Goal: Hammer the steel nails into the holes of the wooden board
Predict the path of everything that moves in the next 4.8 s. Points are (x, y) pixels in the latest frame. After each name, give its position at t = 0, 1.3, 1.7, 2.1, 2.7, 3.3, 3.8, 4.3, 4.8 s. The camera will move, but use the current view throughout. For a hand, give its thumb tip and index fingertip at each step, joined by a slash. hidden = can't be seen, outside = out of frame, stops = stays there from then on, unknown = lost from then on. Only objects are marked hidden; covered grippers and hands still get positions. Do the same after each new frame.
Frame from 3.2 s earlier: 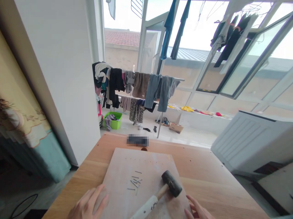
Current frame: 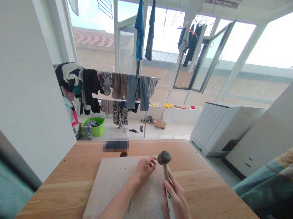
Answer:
left hand: (155, 166)/(158, 161) (156, 166)/(157, 161) (156, 166)/(157, 162) (155, 166)/(157, 162) (155, 167)/(158, 162) (155, 167)/(158, 162) (150, 165)/(151, 162) (129, 199)/(132, 200) (148, 176)/(152, 174)
right hand: (165, 180)/(164, 170) (165, 181)/(164, 172) (165, 177)/(165, 174) (165, 168)/(165, 170) (161, 169)/(160, 169) (162, 170)/(161, 170) (166, 173)/(166, 180) stops

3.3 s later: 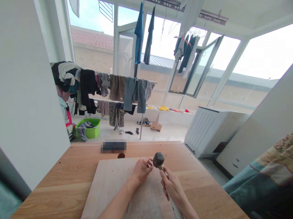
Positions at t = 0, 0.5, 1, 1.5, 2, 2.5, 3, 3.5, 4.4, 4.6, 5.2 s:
black-headed mallet with white grip: (163, 174) (167, 180) (167, 180) (166, 179) (167, 179) (167, 179) (156, 174) (157, 173) (163, 189) stops
steel nail: hidden hidden hidden (147, 172) (146, 163) (146, 165) stops
left hand: (152, 168)/(156, 163) (148, 166)/(149, 163) (127, 200)/(131, 201) (146, 176)/(150, 175) (146, 166)/(148, 164) (146, 167)/(148, 166) (145, 167)/(150, 162) (145, 168)/(149, 162) (142, 180)/(142, 178) (141, 197)/(139, 199) (141, 163)/(142, 160)
right hand: (160, 171)/(158, 171) (163, 174)/(163, 180) (163, 174)/(163, 181) (164, 174)/(163, 180) (164, 174)/(164, 181) (164, 173)/(163, 178) (152, 170)/(150, 170) (152, 171)/(150, 170) (160, 189)/(157, 186) stops

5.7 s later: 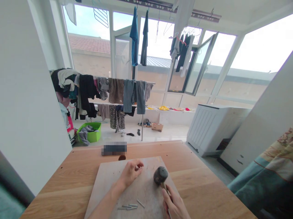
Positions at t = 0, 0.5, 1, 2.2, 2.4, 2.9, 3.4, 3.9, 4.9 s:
black-headed mallet with white grip: (164, 189) (152, 175) (153, 178) (154, 182) (150, 179) (142, 176) (149, 177) (150, 177) (145, 177)
steel nail: hidden hidden hidden hidden hidden hidden hidden (136, 179) (129, 167)
left hand: (142, 169)/(143, 169) (141, 169)/(144, 164) (141, 171)/(142, 165) (135, 169)/(137, 169) (135, 170)/(137, 168) (133, 171)/(139, 164) (133, 203)/(135, 194) (134, 187)/(138, 186) (129, 170)/(131, 167)
right hand: (162, 188)/(158, 187) (148, 173)/(147, 173) (149, 177)/(149, 178) (151, 180)/(149, 181) (147, 175)/(146, 177) (138, 174)/(138, 175) (145, 174)/(144, 176) (147, 174)/(146, 176) (140, 174)/(140, 177)

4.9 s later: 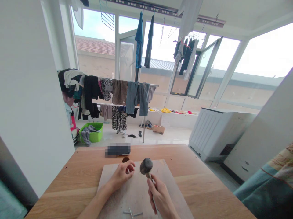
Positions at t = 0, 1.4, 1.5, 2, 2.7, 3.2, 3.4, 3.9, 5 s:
black-headed mallet with white grip: (150, 180) (153, 177) (152, 177) (145, 179) (143, 179) (136, 180) (136, 180) (148, 180) (141, 176)
steel nail: hidden (137, 192) (133, 170) (128, 168) (128, 171) stops
left hand: (133, 172)/(135, 169) (135, 196)/(138, 195) (131, 180)/(135, 177) (128, 171)/(129, 170) (126, 174)/(128, 173) (124, 175)/(128, 169) (124, 175)/(127, 169) outside/(139, 216) (138, 212)/(139, 210)
right hand: (146, 177)/(145, 180) (150, 173)/(148, 174) (149, 173)/(147, 175) (143, 175)/(141, 177) (139, 174)/(138, 178) (130, 179)/(130, 179) (131, 178)/(131, 180) (145, 176)/(143, 178) (139, 172)/(138, 175)

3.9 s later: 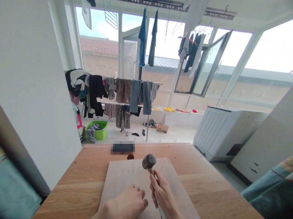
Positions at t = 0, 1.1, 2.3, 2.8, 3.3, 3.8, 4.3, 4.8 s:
black-headed mallet with white grip: (152, 176) (146, 172) (140, 173) (137, 173) (135, 175) (141, 172) (142, 171) (139, 172)
left hand: (141, 214)/(144, 210) (143, 206)/(144, 204) (127, 170)/(130, 169) (127, 171)/(131, 166) (126, 171)/(128, 168) (126, 179)/(128, 175) (127, 201)/(131, 202) (124, 167)/(125, 165)
right hand: (149, 172)/(148, 175) (144, 169)/(143, 172) (138, 170)/(136, 173) (135, 172)/(132, 174) (134, 175)/(130, 176) (139, 170)/(136, 172) (141, 170)/(138, 174) (138, 171)/(135, 174)

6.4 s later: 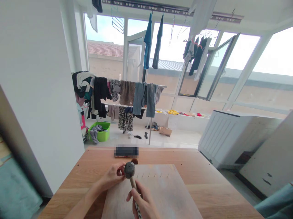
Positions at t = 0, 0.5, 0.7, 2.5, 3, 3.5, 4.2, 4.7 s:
black-headed mallet with white grip: (134, 185) (133, 185) (135, 182) (189, 218) stops
pale wooden board with holes: (147, 193) (147, 193) (147, 193) (216, 204) (196, 204) (157, 200) (156, 197) (156, 197)
steel nail: (125, 176) (126, 176) (126, 176) (134, 175) (134, 175) (134, 175) (134, 175) hidden
left hand: (125, 176)/(128, 172) (125, 178)/(128, 173) (126, 179)/(129, 172) outside/(195, 218) outside/(170, 218) (118, 209)/(122, 198) (138, 170)/(139, 169) (143, 171)/(144, 171)

